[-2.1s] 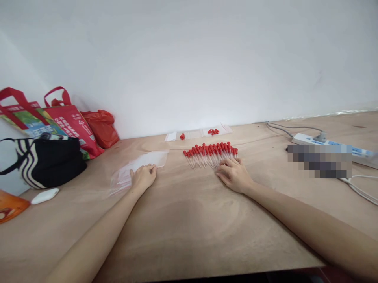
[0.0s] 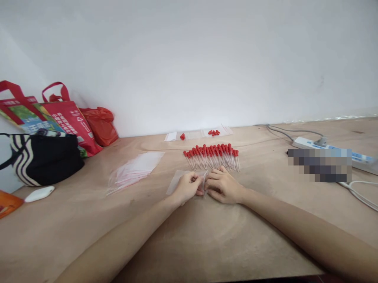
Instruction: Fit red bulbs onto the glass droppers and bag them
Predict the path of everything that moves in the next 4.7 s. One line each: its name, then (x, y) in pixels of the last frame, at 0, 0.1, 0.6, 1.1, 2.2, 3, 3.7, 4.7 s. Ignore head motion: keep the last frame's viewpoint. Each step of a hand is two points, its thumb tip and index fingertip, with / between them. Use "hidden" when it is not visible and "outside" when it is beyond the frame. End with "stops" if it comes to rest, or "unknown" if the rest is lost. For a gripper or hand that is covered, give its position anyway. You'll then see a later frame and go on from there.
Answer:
clear zip bag: (184, 182) (185, 183) (188, 186) (194, 187) (200, 189) (202, 188) (201, 186) (203, 185)
glass dropper with red bulb: hidden hidden hidden hidden hidden (229, 165) (213, 179) (201, 188)
left hand: (204, 177)/(201, 182) (206, 179)/(202, 180) (204, 197)/(205, 176) (196, 197)/(200, 177) (196, 196)/(201, 179) (196, 196)/(201, 179) (190, 197)/(196, 183) (192, 199)/(197, 182)
right hand: (210, 191)/(208, 191) (209, 190)/(209, 193) (217, 216)/(203, 198) (216, 214)/(201, 198) (220, 155)/(220, 155) (224, 166)/(233, 155) (220, 180)/(221, 176) (224, 164)/(225, 168)

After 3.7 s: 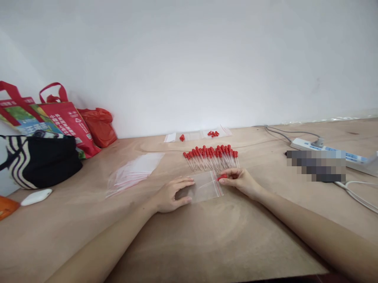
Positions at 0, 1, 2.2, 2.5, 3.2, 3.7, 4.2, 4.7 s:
glass dropper with red bulb: (214, 181) (202, 190) stops
glass dropper with red bulb: hidden hidden (230, 168) (216, 175) (202, 188) stops
glass dropper with red bulb: hidden hidden hidden hidden (233, 157) (244, 146) (228, 171) (232, 169)
right hand: (221, 182)/(221, 177) (224, 165)/(225, 169) (233, 163)/(239, 159) (224, 171)/(225, 172) (229, 149)/(232, 148) (242, 139)/(241, 145) (238, 159)/(240, 164) (241, 159)/(244, 164)

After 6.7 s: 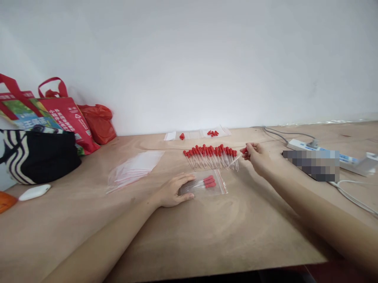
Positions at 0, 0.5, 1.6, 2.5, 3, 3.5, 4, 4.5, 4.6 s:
glass dropper with red bulb: (238, 158) (223, 169) (203, 181) (203, 181) (203, 181) (203, 181) (203, 181) (200, 184) (200, 184)
glass dropper with red bulb: hidden hidden (236, 159) (242, 155) (229, 167) (206, 177) (201, 179) stops
left hand: (193, 196)/(197, 179) (193, 196)/(197, 178) (193, 196)/(199, 181) (193, 197)/(199, 182) (192, 196)/(197, 178) (193, 196)/(198, 177) (192, 196)/(197, 177) (194, 189)/(196, 181) (194, 187)/(197, 181)
right hand: (246, 144)/(246, 147) (232, 160)/(234, 163) (233, 152)/(235, 153) (243, 146)/(245, 149) (237, 159)/(239, 163) (213, 175)/(214, 174) (213, 176)/(213, 173) (214, 183)/(216, 178) (213, 187)/(214, 180)

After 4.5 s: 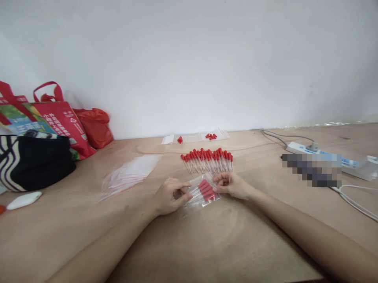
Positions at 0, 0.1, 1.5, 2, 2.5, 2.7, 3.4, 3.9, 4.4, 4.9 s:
clear zip bag: (198, 194) (198, 194) (162, 163) stops
clear zip bag: hidden hidden hidden (138, 167) (138, 165) (132, 161) (192, 196) (196, 193) stops
left hand: (191, 196)/(193, 187) (191, 194)/(194, 187) (166, 165)/(166, 163) (142, 165)/(140, 161) (134, 168)/(129, 168) (128, 164)/(124, 166) (210, 227)/(206, 235) (211, 207)/(212, 186) stops
right hand: (212, 190)/(214, 184) (211, 194)/(212, 186) (210, 191)/(208, 186) (210, 193)/(207, 188) (210, 193)/(207, 188) (210, 193)/(207, 188) (212, 192)/(212, 180) (222, 185)/(222, 179) (222, 185)/(223, 178) (215, 191)/(220, 179)

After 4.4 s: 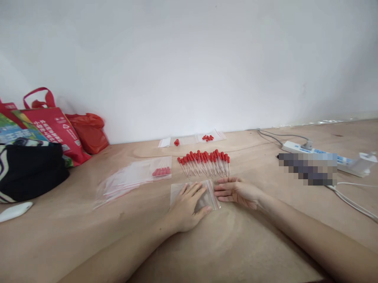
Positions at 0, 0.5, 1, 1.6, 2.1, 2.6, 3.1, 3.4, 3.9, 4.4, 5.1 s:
clear zip bag: (194, 196) (193, 195) (197, 194) (206, 195) (207, 196) (207, 196) (207, 193) (206, 193) (206, 192) (206, 192) (204, 195)
glass dropper with red bulb: hidden hidden hidden hidden (229, 163) (233, 179) (218, 182) (215, 184) (215, 184) (213, 184) (207, 195)
left hand: (210, 209)/(208, 188) (209, 208)/(207, 187) (208, 205)/(208, 184) (198, 205)/(203, 189) (198, 205)/(203, 189) (198, 205)/(202, 189) (198, 205)/(203, 189) (199, 205)/(203, 188) (200, 206)/(202, 188) (199, 203)/(202, 189) (199, 210)/(203, 193)
right hand: (219, 188)/(220, 181) (212, 194)/(217, 182) (211, 190)/(215, 179) (222, 175)/(223, 172) (224, 153)/(226, 155) (237, 163)/(241, 167) (228, 174)/(230, 176) (224, 179)/(225, 178) (224, 177)/(228, 178) (224, 179)/(226, 179) (219, 191)/(219, 193)

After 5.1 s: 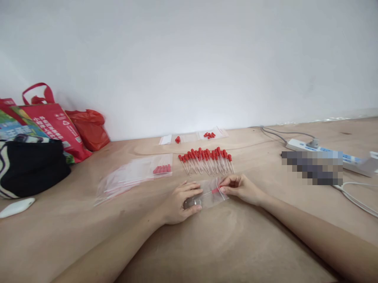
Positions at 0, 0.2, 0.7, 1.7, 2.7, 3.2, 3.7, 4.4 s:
glass dropper with red bulb: hidden hidden (229, 162) (234, 176) (203, 192) stops
glass dropper with red bulb: hidden hidden hidden hidden hidden (228, 161) (236, 172) (218, 180)
right hand: (221, 190)/(221, 191) (220, 195)/(218, 199) (228, 155)/(231, 158) (242, 160)/(243, 164) (226, 169)/(225, 173) (222, 151)/(223, 152) (244, 156)/(246, 159) (228, 172)/(231, 173)

